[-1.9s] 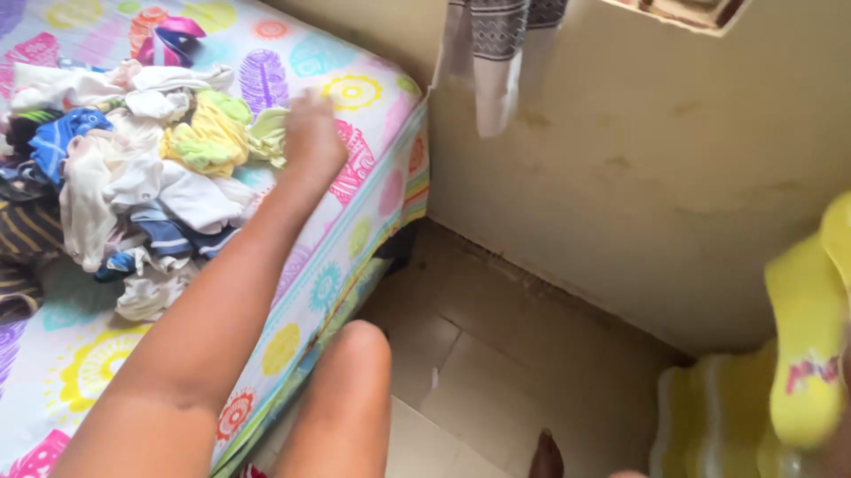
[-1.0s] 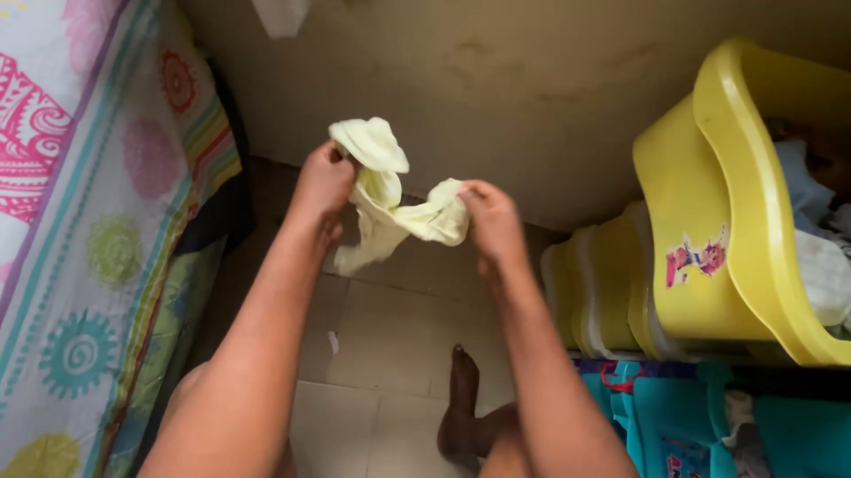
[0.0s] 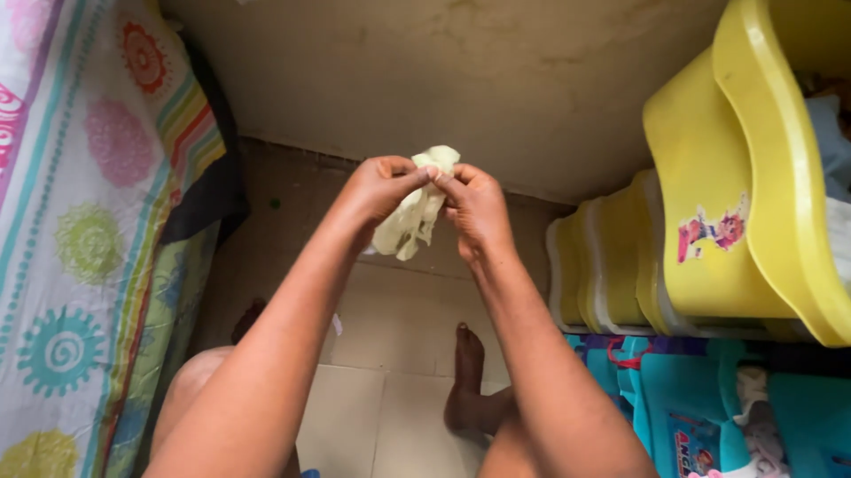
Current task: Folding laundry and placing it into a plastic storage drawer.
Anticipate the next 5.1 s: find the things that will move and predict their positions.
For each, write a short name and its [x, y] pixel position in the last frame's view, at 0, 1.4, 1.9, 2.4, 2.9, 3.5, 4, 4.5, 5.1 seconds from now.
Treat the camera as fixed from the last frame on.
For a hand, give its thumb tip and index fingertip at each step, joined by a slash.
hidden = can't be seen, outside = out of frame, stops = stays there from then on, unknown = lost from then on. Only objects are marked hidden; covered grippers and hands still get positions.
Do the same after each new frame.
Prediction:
pale yellow-green baby garment: [415, 206] [418, 149] [442, 184] [437, 155] [417, 188] [419, 205] [426, 174] [398, 148] [451, 180]
left hand: [431, 171]/[433, 178] [372, 107]/[368, 85] [411, 152]/[422, 156] [375, 102]/[396, 105] [398, 149]/[410, 144] [409, 133]/[466, 130] [415, 144]/[433, 147] [390, 133]/[390, 127] [423, 173]/[427, 150]
right hand: [438, 172]/[429, 177] [494, 147]/[491, 130] [504, 134]/[496, 128] [501, 155]/[492, 134] [426, 188]/[415, 178] [428, 163]/[455, 142] [482, 154]/[494, 145] [459, 159]/[460, 162] [486, 147]/[475, 145]

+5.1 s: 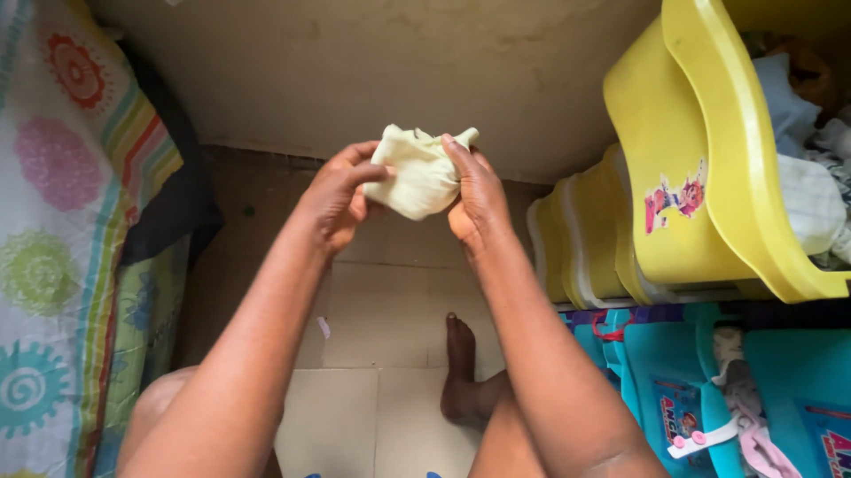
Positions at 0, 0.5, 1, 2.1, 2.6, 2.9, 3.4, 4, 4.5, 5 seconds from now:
pale yellow-green baby garment: [419, 173] [412, 173] [422, 177] [457, 171] [451, 224] [458, 200] [455, 216] [457, 222] [455, 195] [534, 185]
left hand: [389, 169]/[392, 145] [388, 151]/[398, 149] [401, 154]/[413, 155] [419, 147]/[438, 139] [456, 188]/[463, 185] [443, 160]/[456, 163] [437, 155]/[459, 175] [453, 168]/[462, 186] [432, 140]/[453, 159] [514, 122]/[513, 104]
right hand: [451, 136]/[442, 135] [472, 125]/[468, 124] [460, 132]/[443, 142] [492, 126]/[478, 132] [455, 144]/[460, 167] [492, 127]/[488, 149] [485, 131]/[477, 172] [488, 130]/[476, 175] [491, 136]/[469, 163] [551, 124]/[515, 135]

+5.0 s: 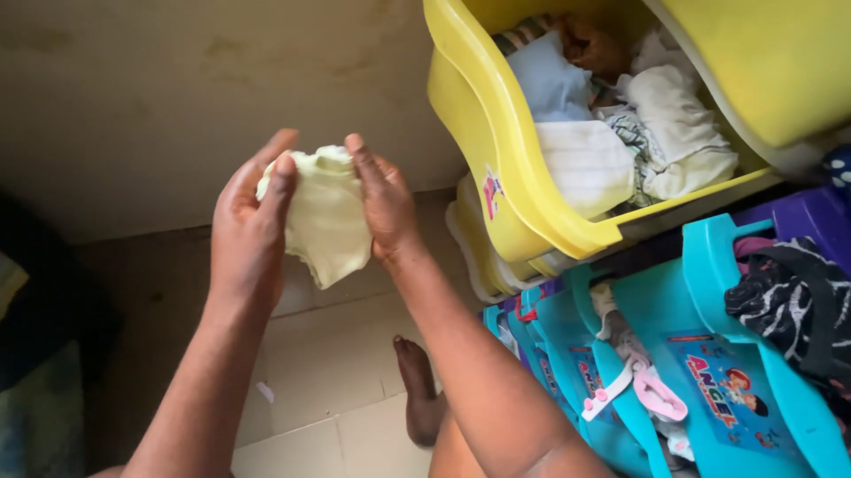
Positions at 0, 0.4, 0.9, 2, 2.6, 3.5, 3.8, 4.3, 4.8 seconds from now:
pale yellow-green baby garment: [326, 212] [568, 20] [550, 19] hidden hidden hidden [486, 72] stops
yellow baby shirt with green trim: hidden hidden hidden hidden hidden outside [212, 271] [222, 217] [227, 278]
left hand: [285, 159]/[295, 139] outside outside [10, 50]/[3, 15] unknown
right hand: [359, 144]/[334, 162] [362, 159]/[358, 173] [346, 163]/[339, 162] [256, 195]/[259, 204] outside outside [188, 198]/[182, 181] [354, 209]/[345, 195] [242, 198]/[231, 201]

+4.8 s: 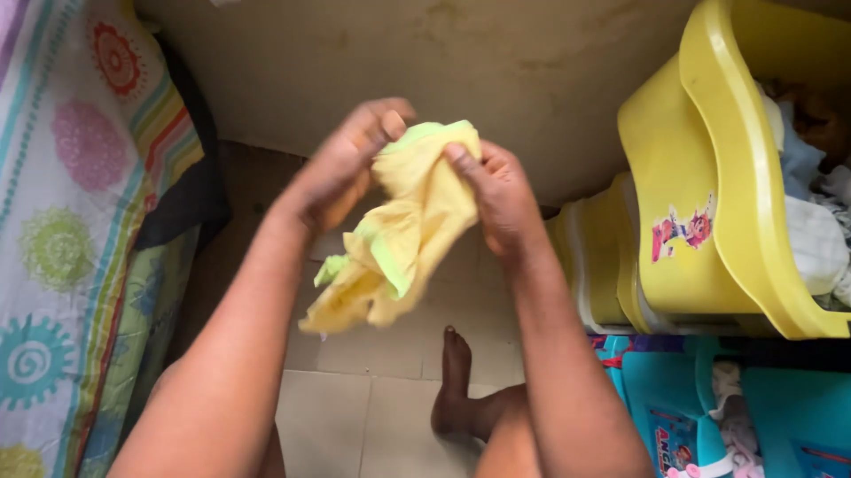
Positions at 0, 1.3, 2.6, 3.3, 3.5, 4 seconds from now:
yellow baby shirt with green trim: [406, 219] [421, 166] [427, 152] [421, 136] [422, 139] [424, 149]
left hand: [388, 119]/[401, 106] [367, 128]/[378, 149] [341, 98]/[357, 114] [327, 81]/[340, 66] [321, 73]/[342, 72] [310, 70]/[337, 73]
right hand: [447, 152]/[428, 151] [529, 124]/[499, 121] [518, 129]/[513, 140] [530, 123]/[526, 102] [532, 122]/[527, 105] [541, 120]/[534, 106]

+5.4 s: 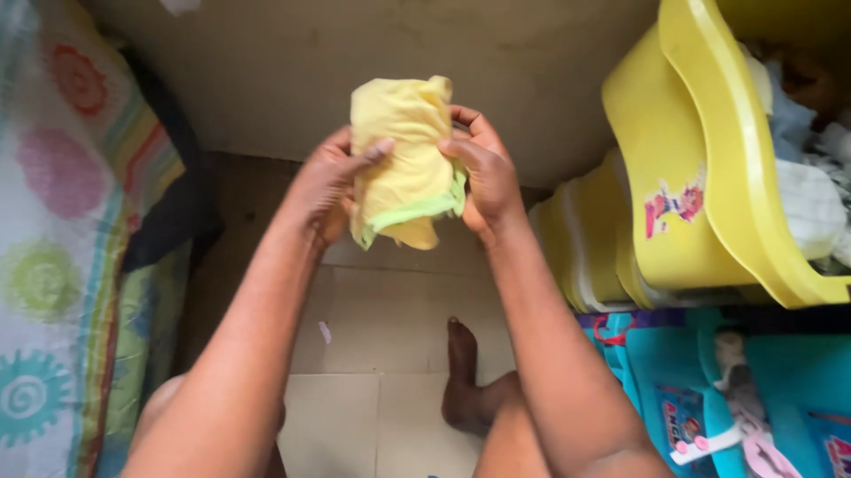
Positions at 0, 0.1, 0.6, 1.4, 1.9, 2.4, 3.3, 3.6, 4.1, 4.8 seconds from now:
yellow baby shirt with green trim: [406, 159] [401, 151] [428, 161] [415, 152] [415, 170] [512, 163] outside outside outside outside
left hand: [392, 146]/[404, 138] [385, 137]/[387, 130] [410, 167]/[411, 164] [368, 134]/[387, 164] [410, 164]/[424, 143] [448, 150]/[452, 126] outside [825, 44]/[808, 48] [792, 21]/[779, 11] [769, 76]/[811, 7]
right hand: [447, 146]/[443, 109] [446, 146]/[451, 117] [466, 133]/[464, 122] [393, 176]/[417, 146] [405, 158]/[424, 111] [471, 146]/[476, 137] [557, 153]/[542, 144] [570, 149]/[560, 141] [541, 146]/[533, 127] [513, 127]/[514, 90]

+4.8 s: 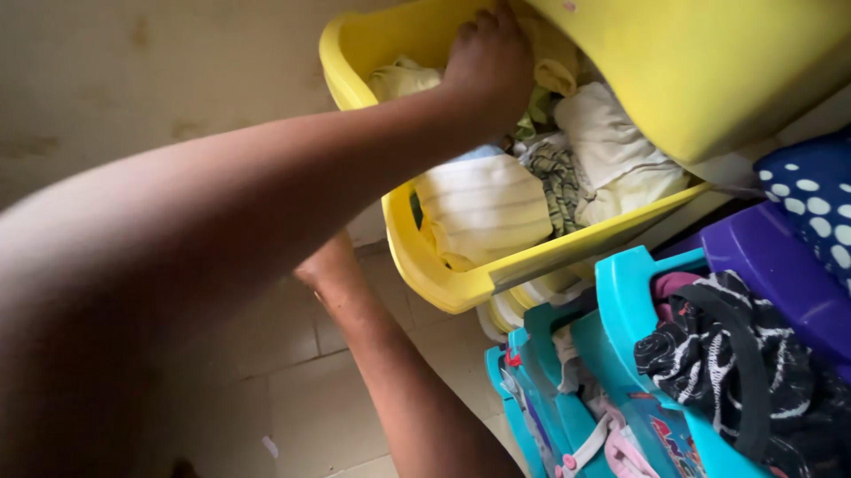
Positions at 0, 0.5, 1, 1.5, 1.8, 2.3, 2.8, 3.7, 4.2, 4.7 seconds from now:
yellow baby shirt with green trim: [548, 69] [509, 86] [509, 86] [509, 86] [509, 86] [509, 86] [509, 86] [509, 86] [509, 86] hidden
white printed baby garment: hidden hidden outside hidden hidden [151, 334] [176, 288] [167, 275] [225, 297] [206, 319]
left hand: [513, 79]/[509, 15] [554, 135]/[563, 107] [73, 220]/[35, 154] outside outside [118, 286]/[134, 275] [119, 296]/[118, 295] [158, 296]/[164, 297] [178, 290]/[202, 318] [174, 323]/[178, 300]
right hand: [263, 218]/[268, 182] [390, 190]/[395, 172] [252, 214]/[249, 216] [157, 284]/[151, 288] [103, 295]/[99, 267] [185, 296]/[184, 287] [260, 205]/[250, 203] [227, 222]/[199, 247] [232, 262]/[229, 263] [181, 292]/[178, 289]

